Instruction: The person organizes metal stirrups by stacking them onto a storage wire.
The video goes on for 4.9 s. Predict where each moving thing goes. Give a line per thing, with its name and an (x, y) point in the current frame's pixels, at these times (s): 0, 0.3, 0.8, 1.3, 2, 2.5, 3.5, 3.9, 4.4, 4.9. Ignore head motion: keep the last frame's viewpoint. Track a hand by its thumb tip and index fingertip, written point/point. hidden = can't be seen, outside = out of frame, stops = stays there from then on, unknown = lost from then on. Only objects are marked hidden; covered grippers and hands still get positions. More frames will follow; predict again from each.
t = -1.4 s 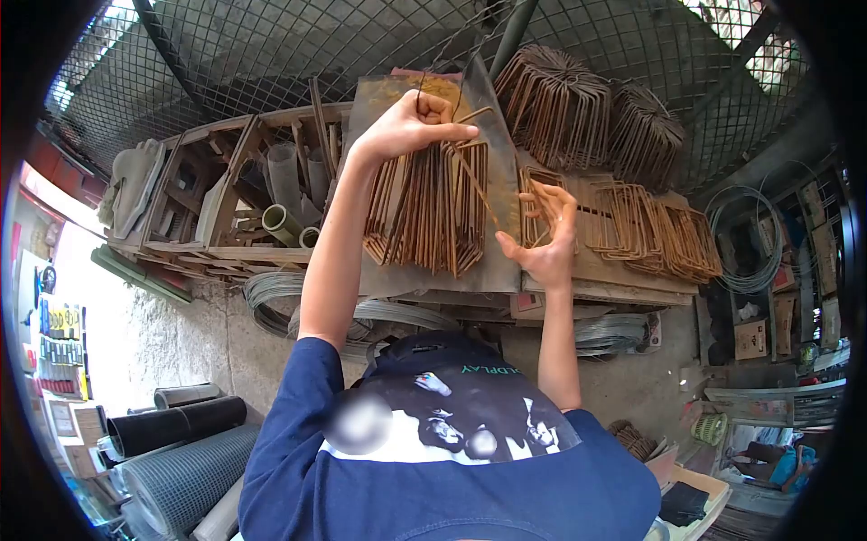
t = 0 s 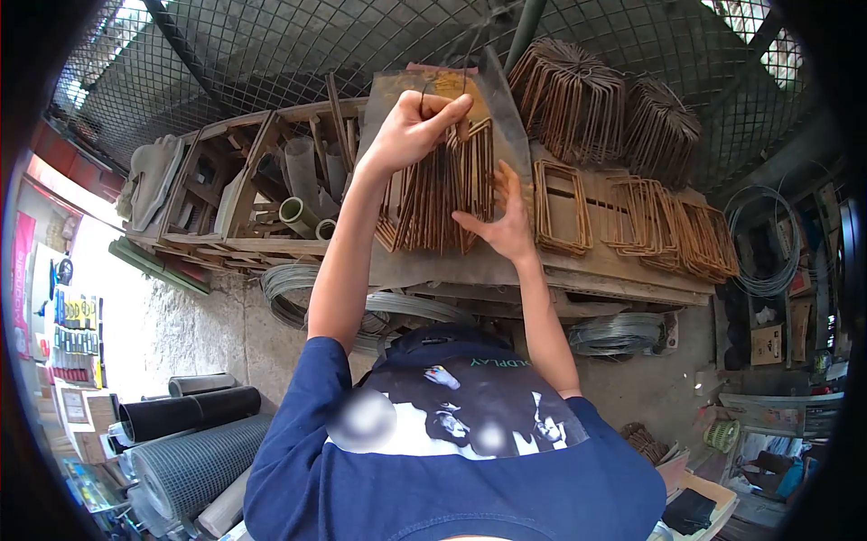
bundle of rusty stirrups on a wire loop: (428, 189) (426, 194) (428, 200) (430, 198) (426, 202) (429, 203) (431, 208) (431, 207) (423, 202) (427, 191)
rusty rectangular metal stirrup: (477, 179) (482, 187) (489, 194) (498, 185) (499, 188) (494, 195) (504, 202) (504, 209) (475, 190) (472, 175)
left hand: (466, 99)/(455, 136) (472, 110)/(466, 144) (467, 110)/(463, 147) (469, 104)/(463, 142) (473, 114)/(472, 144) (464, 110)/(458, 149) (485, 132)/(478, 145) (485, 141)/(475, 156) (468, 114)/(461, 134) (464, 103)/(457, 127)
right hand: (455, 218)/(498, 163) (460, 221)/(497, 174) (472, 232)/(507, 183) (482, 223)/(524, 163) (479, 221)/(521, 161) (478, 236)/(515, 181) (495, 242)/(533, 182) (489, 255)/(528, 199) (453, 231)/(491, 176) (456, 216)/(483, 160)

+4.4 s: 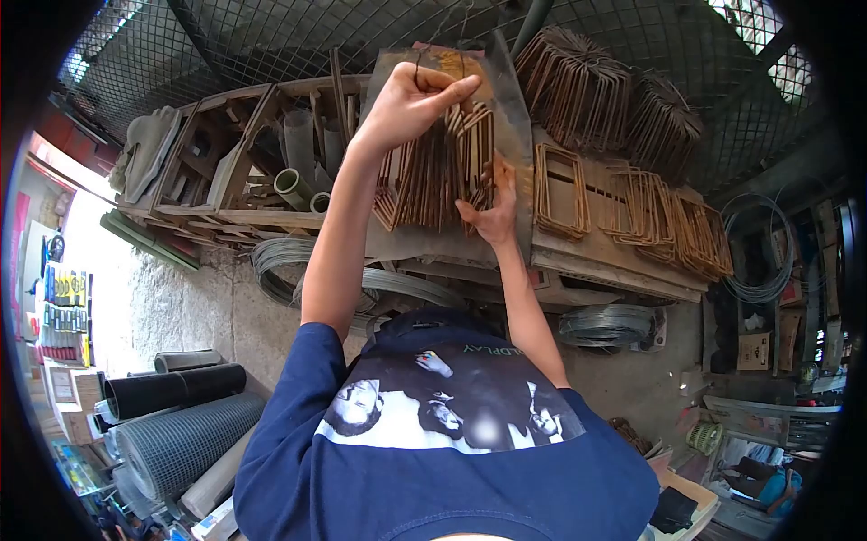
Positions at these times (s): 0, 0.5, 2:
right hand: (453, 204)/(494, 153) (456, 189)/(487, 136) (541, 197)/(588, 188)

